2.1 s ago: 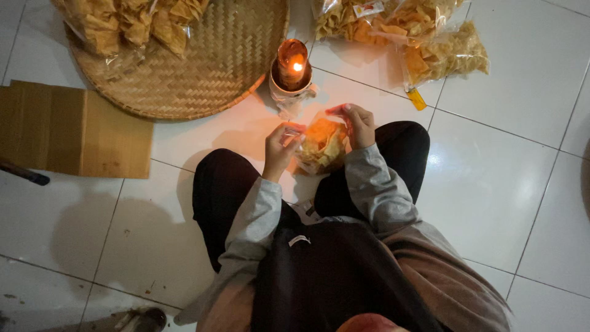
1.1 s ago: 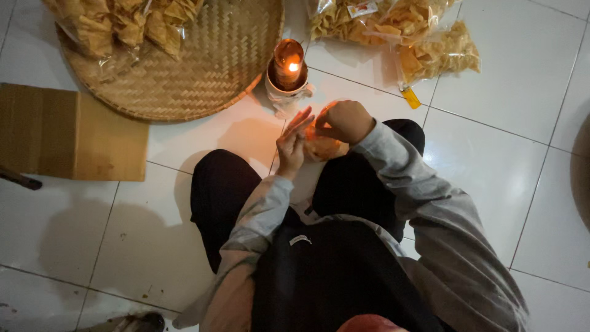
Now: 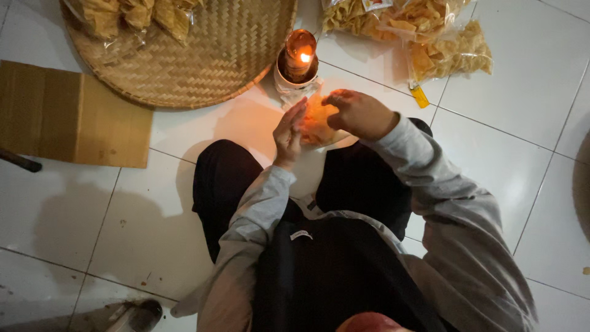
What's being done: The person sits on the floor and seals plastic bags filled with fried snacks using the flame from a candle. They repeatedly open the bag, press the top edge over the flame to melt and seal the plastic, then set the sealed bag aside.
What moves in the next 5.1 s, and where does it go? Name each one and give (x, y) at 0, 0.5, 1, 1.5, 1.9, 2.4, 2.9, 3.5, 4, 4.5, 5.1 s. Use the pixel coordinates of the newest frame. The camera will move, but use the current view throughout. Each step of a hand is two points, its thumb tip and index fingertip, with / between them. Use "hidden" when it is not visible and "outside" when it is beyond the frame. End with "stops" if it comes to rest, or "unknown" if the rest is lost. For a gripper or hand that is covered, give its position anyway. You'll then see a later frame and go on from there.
clear plastic bag of fried chips: (319, 124) (324, 125) (321, 123) (319, 138) (318, 126) (319, 123) (312, 123) (312, 133) (312, 141) (315, 145) (317, 150)
left hand: (298, 124)/(305, 105) (300, 128)/(310, 110) (298, 125)/(306, 107) (300, 128)/(309, 110) (293, 130)/(300, 110) (310, 143)/(297, 104) (314, 134)/(292, 95) (288, 116)/(299, 110) (274, 120)/(287, 124) (297, 123)/(293, 122) (296, 139)/(293, 138)
right hand: (338, 126)/(337, 122) (326, 113)/(328, 99) (334, 101)/(335, 95) (316, 132)/(309, 125) (355, 92)/(355, 83) (338, 149)/(327, 85) (326, 137)/(321, 109) (334, 108)/(323, 109) (350, 106)/(344, 107) (345, 106)/(339, 108) (349, 107)/(339, 111)

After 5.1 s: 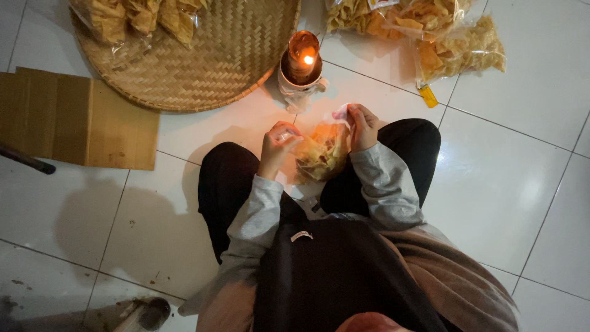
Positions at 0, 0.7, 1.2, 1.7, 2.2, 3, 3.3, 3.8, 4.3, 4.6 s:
left hand: (300, 139)/(297, 138) (300, 127)/(309, 108) (301, 126)/(310, 107) (296, 127)/(305, 107) (286, 126)/(299, 107) (279, 122)/(292, 128) (281, 122)/(290, 131) (283, 130)/(287, 128) (276, 128)/(281, 134) (309, 126)/(306, 118)
right hand: (354, 107)/(344, 111) (324, 136)/(324, 129) (322, 143)/(321, 140) (333, 112)/(332, 109) (346, 115)/(333, 109) (358, 111)/(347, 115) (357, 111)/(347, 116) (352, 115)/(349, 110) (351, 121)/(346, 120) (351, 121)/(345, 121)

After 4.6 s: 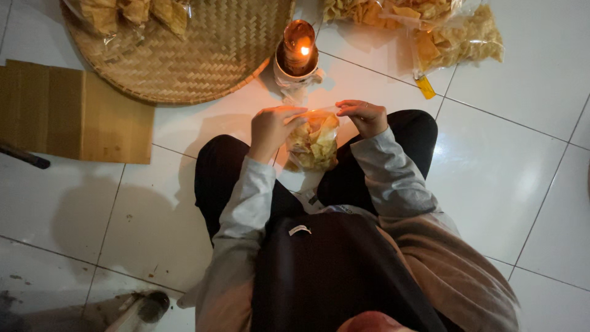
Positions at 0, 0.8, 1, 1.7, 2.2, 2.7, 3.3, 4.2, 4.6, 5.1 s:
clear plastic bag of fried chips: (313, 139) (313, 143) (312, 144) (314, 141) (315, 140) (313, 140) (314, 137) (312, 138) (321, 140) (316, 153)
lit candle lamp in a white mug: (297, 56) (297, 56) (297, 56) (297, 56) (295, 60) (297, 75) (294, 85) stops
left hand: (305, 119)/(301, 111) (312, 114)/(307, 108) (312, 112)/(306, 108) (306, 112)/(301, 112) (307, 113)/(302, 113) (304, 110)/(300, 109) (307, 107)/(301, 106) (301, 107)/(294, 106) (308, 116)/(304, 116) (298, 104)/(293, 105)
right hand: (347, 113)/(341, 113) (319, 113)/(318, 105) (318, 110)/(319, 104) (335, 79)/(337, 68) (317, 83)/(317, 75) (317, 98)/(319, 89) (334, 85)/(333, 85) (322, 105)/(322, 101) (332, 95)/(302, 117) (323, 103)/(302, 115)

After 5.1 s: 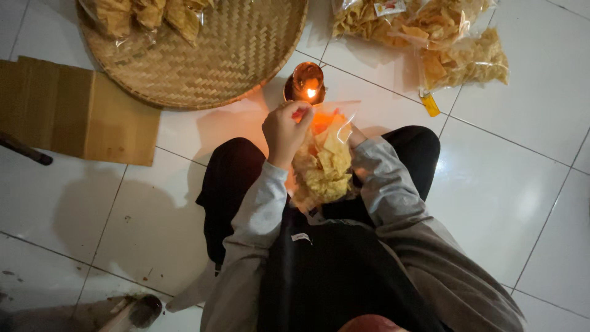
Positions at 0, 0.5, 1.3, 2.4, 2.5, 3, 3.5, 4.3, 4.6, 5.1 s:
clear plastic bag of fried chips: (324, 157) (320, 158) (320, 156) (317, 155) (317, 156) (317, 155) (315, 154) (310, 153) stops
left hand: (312, 107)/(307, 107) (309, 111)/(304, 108) (309, 109)/(303, 106) (302, 108)/(297, 106) (301, 107)/(297, 106) (302, 107)/(298, 104) (299, 108)/(294, 107) (293, 108)/(288, 110) (291, 109)/(285, 110) (287, 108)/(283, 110)
right hand: (333, 108)/(312, 119) (334, 102)/(326, 106) (321, 107)/(324, 103) (326, 104)/(329, 102) (327, 104)/(330, 103) (331, 103)/(331, 102) (325, 104)/(327, 102) (322, 103)/(324, 102) stops

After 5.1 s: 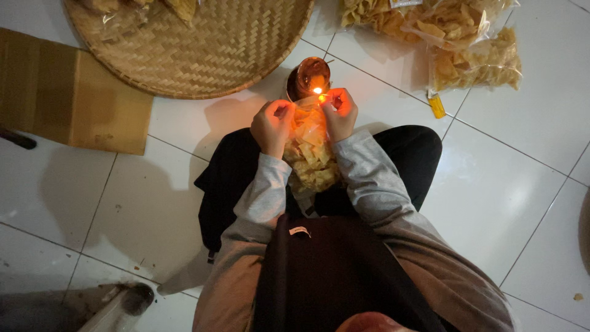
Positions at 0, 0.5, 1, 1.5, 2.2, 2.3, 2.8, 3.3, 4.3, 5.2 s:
clear plastic bag of fried chips: (310, 148) (307, 140) (304, 141) (302, 142) (313, 132) (316, 132) (330, 140) (330, 134) (333, 121) (362, 137)
left hand: (291, 103)/(287, 106) (288, 105)/(283, 106) (284, 107)/(278, 108) (279, 111)/(274, 112) (295, 101)/(291, 101) (300, 101)/(296, 100) (323, 110)/(317, 110) (319, 104)/(313, 104) (311, 93)/(306, 90) (335, 127)/(329, 127)
right hand: (324, 100)/(327, 100) (322, 97)/(323, 98) (321, 98)/(321, 98) (318, 100)/(317, 99) (335, 91)/(335, 92) (339, 89)/(340, 90) (328, 106)/(331, 101) (353, 98)/(353, 93) (347, 76)/(345, 78) (385, 110)/(388, 109)

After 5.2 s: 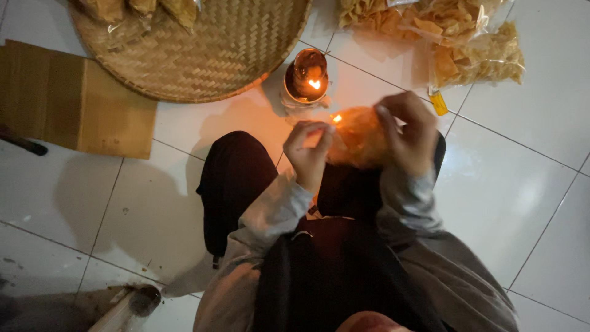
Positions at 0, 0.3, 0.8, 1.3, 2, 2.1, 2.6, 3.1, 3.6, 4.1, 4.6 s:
clear plastic bag of fried chips: (358, 137) (349, 138) (338, 124) (338, 126) (339, 127) (340, 127) (342, 127) (342, 125) (344, 125) stops
left hand: (330, 129)/(325, 129) (319, 103)/(317, 104) (310, 92)/(309, 91) (308, 96)/(308, 95) (311, 94)/(309, 91) (311, 93)/(310, 92) (310, 93)/(311, 91) (307, 93)/(310, 92) (308, 92)/(308, 92) (311, 92)/(310, 91) (305, 91)/(310, 89)
right hand: (379, 110)/(382, 109) (351, 79)/(351, 79) (345, 63)/(345, 65) (343, 66)/(345, 67) (349, 64)/(350, 65) (351, 63)/(352, 64) (356, 64)/(357, 65) (361, 63)/(361, 65) (366, 65)/(367, 66) (371, 67)/(371, 69) (376, 69)/(376, 71)

